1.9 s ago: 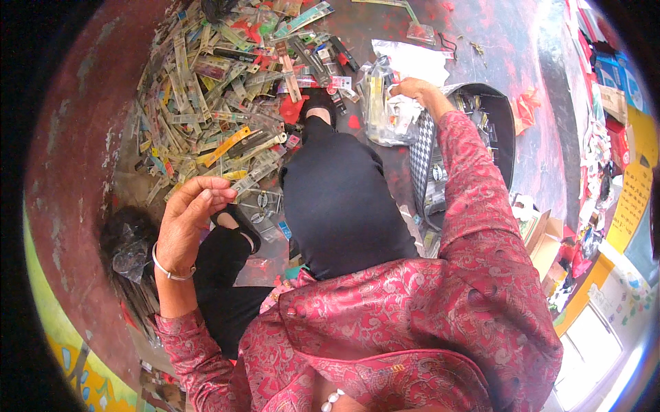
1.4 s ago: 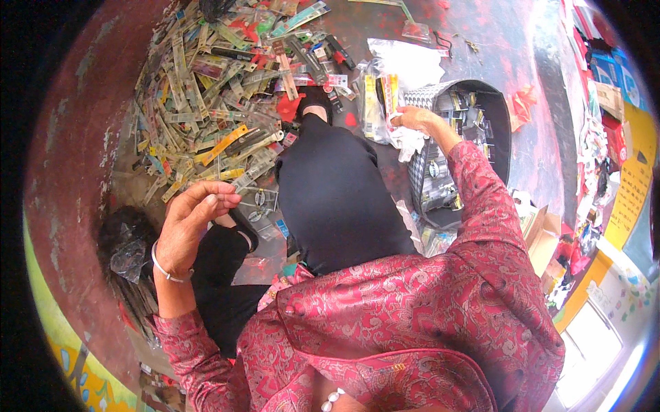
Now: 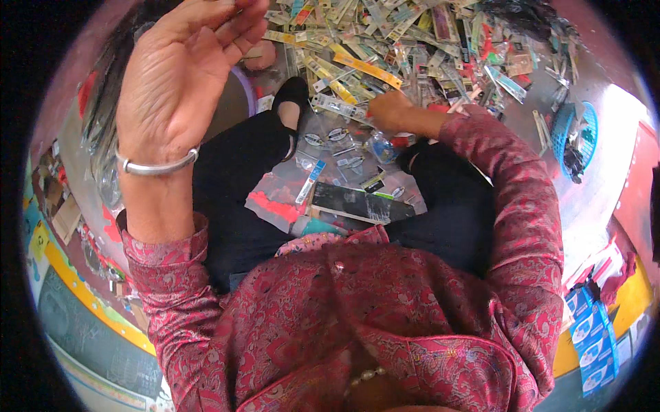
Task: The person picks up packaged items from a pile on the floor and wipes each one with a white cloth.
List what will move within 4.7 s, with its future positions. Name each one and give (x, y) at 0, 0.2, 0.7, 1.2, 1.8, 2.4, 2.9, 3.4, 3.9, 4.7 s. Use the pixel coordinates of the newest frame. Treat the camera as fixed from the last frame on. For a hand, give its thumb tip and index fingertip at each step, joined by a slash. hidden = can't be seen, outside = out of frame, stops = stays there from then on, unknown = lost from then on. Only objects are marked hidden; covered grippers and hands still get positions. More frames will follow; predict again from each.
white cloth with red stains: (488, 124) (463, 110) (409, 84) (368, 99) hidden hidden hidden (444, 66) (433, 80) hidden
bunch of long pen refill packets: hidden hidden (381, 38) (340, 19) outside (286, 21) (284, 11) (304, 13) (323, 30) (312, 26)
long orange packet: (367, 69) (367, 69) (367, 69) (367, 69) (367, 69) (367, 69) (367, 69) (367, 69) (367, 69) (393, 19)
left hand: outside outside outside (348, 14)/(349, 26) outside outside outside outside outside (324, 2)/outside
right hand: (378, 123)/(382, 113) (360, 124)/(360, 114) (392, 65)/(395, 60) (356, 65)/(350, 51) (395, 45)/(390, 37) (363, 93)/(363, 87) (390, 49)/(397, 46) (438, 45)/(432, 41) (431, 57)/(419, 46) (399, 34)/(396, 23)

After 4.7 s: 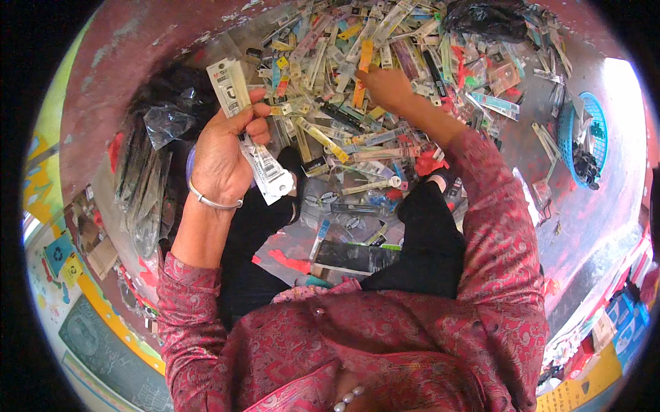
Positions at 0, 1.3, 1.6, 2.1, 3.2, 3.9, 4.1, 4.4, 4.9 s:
white cloth with red stains: hidden (386, 113) (390, 108) (404, 92) hidden (454, 82) (456, 88) (458, 98) (462, 115)
bunch of long pen refill packets: (249, 132) (253, 131) (247, 133) (257, 130) (270, 138) (264, 138) stops
long orange packet: (362, 72) (371, 70) (382, 62) (416, 41) (271, 133) (265, 137) (266, 137) (265, 138) (261, 136)
left hand: (250, 108)/(262, 94) (246, 97)/(268, 91) (241, 100)/(262, 94) (257, 100)/(268, 90) (291, 106)/(298, 101) (277, 106)/(294, 104) (278, 107)/(295, 104) (275, 109)/(292, 106) (272, 108)/(287, 105)
right hand: (365, 90)/(360, 79) (375, 93)/(382, 87) (361, 112)/(363, 107) (400, 78)/(394, 68) (415, 126)/(415, 119) (446, 99)/(446, 99) (415, 111)/(418, 109) (405, 125)/(407, 122) (428, 118)/(428, 116)

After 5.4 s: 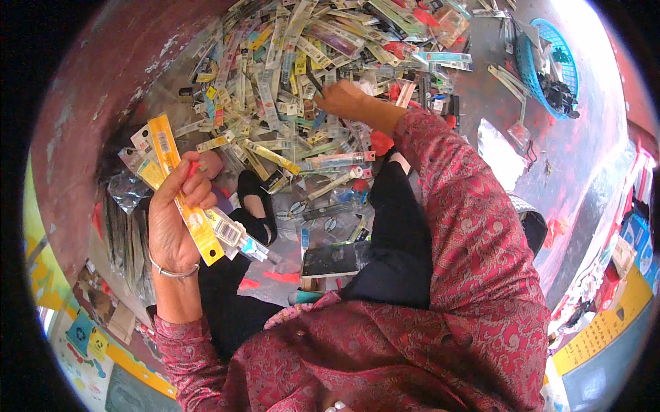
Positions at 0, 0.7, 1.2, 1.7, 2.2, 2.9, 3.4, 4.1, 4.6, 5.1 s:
white cloth with red stains: (366, 89) (399, 73) (349, 109) (303, 147) (401, 88) (289, 282) (324, 302) (311, 285) (151, 253) (174, 186)
bunch of long pen refill packets: (186, 192) (188, 187) (184, 187) (189, 188) (172, 191) (158, 202) (118, 232) (129, 268) (239, 315) (236, 303)
long orange packet: (184, 190) (185, 184) (182, 184) (183, 184) (166, 188) (167, 207) (119, 236) hidden hidden hidden
blue pen refill packet: hidden (381, 27) (340, 92) (282, 134) (390, 36) (129, 179) (116, 228) (98, 254) (251, 316) (241, 300)
left hand: (184, 161)/(195, 151) (168, 147)/(191, 140) (178, 152)/(198, 148) (179, 150)/(197, 148) (163, 152)/(179, 142) (141, 191)/(181, 165) (61, 212)/(73, 202) (137, 314)/(140, 229) (279, 352)/(305, 301) (272, 328)/(290, 293)
right hand: (329, 104)/(327, 98) (384, 57)/(382, 47) (363, 107)/(364, 98) (309, 151)/(311, 140) (388, 64)/(391, 68) (229, 270)/(233, 219) (262, 274)/(239, 236) (280, 263)/(245, 234) (175, 244)/(86, 251) (186, 171)/(143, 143)

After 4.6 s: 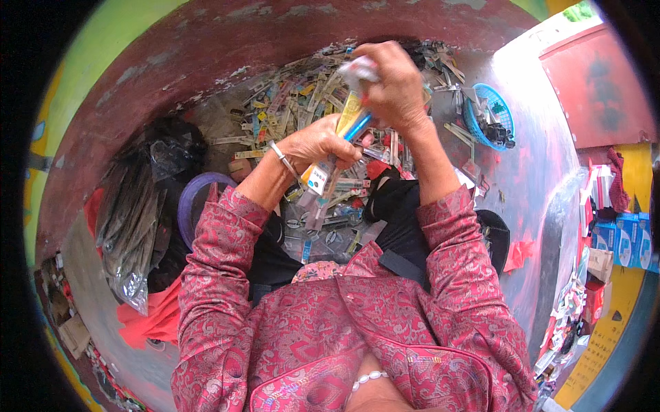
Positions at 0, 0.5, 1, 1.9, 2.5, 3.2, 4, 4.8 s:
white cloth with red stains: (358, 72) (350, 76) (350, 150) (323, 117) (389, 161) (353, 156) (341, 169) (387, 150)
bunch of long pen refill packets: (338, 139) (333, 141) (299, 94) (311, 104) (284, 90) (282, 82) (315, 88) (318, 107)
blue pen refill packet: (351, 132) (342, 132) (301, 83) (289, 80) (282, 78) (285, 76) (321, 87) (308, 104)
left hand: (360, 154)/(375, 132) (357, 144)/(367, 131) (320, 86)/(315, 82) (314, 83)/(328, 91) (246, 65)/(263, 66) (276, 57)/(289, 54) (327, 79)/(335, 92) (323, 84)/(334, 83)
right hand: (368, 72)/(366, 54) (361, 72)/(362, 59) (331, 131)/(331, 123) (325, 96)/(332, 92) (375, 141)/(363, 133) (340, 128)/(334, 131) (325, 152)/(323, 155) (378, 121)/(364, 122)

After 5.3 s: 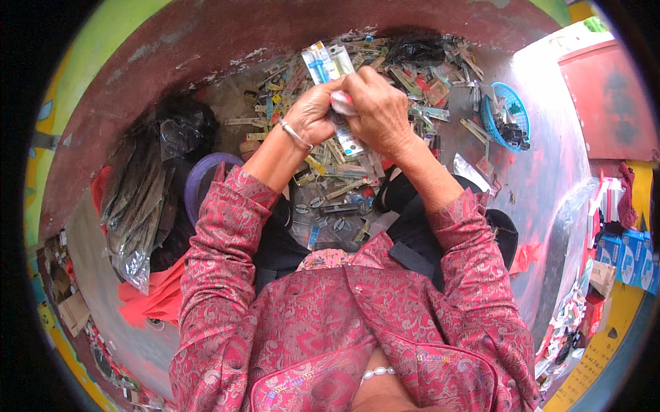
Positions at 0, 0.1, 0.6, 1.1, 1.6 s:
white cloth with red stains: (341, 102) (350, 121) (333, 87) (429, 93) (420, 122)
bunch of long pen refill packets: (334, 91) (322, 82) (314, 63) (317, 76) (305, 70)
blue pen refill packet: (326, 82) (317, 85) (303, 61) (307, 78) (298, 73)
left hand: (346, 74)/(359, 75) (329, 64)/(344, 65) (329, 62)/(345, 61) (316, 53)/(329, 53) (308, 47)/(312, 47)
right hand: (344, 97)/(354, 89) (349, 113)/(357, 104) (341, 87)/(340, 68) (444, 79)/(434, 67) (419, 98)/(409, 93)

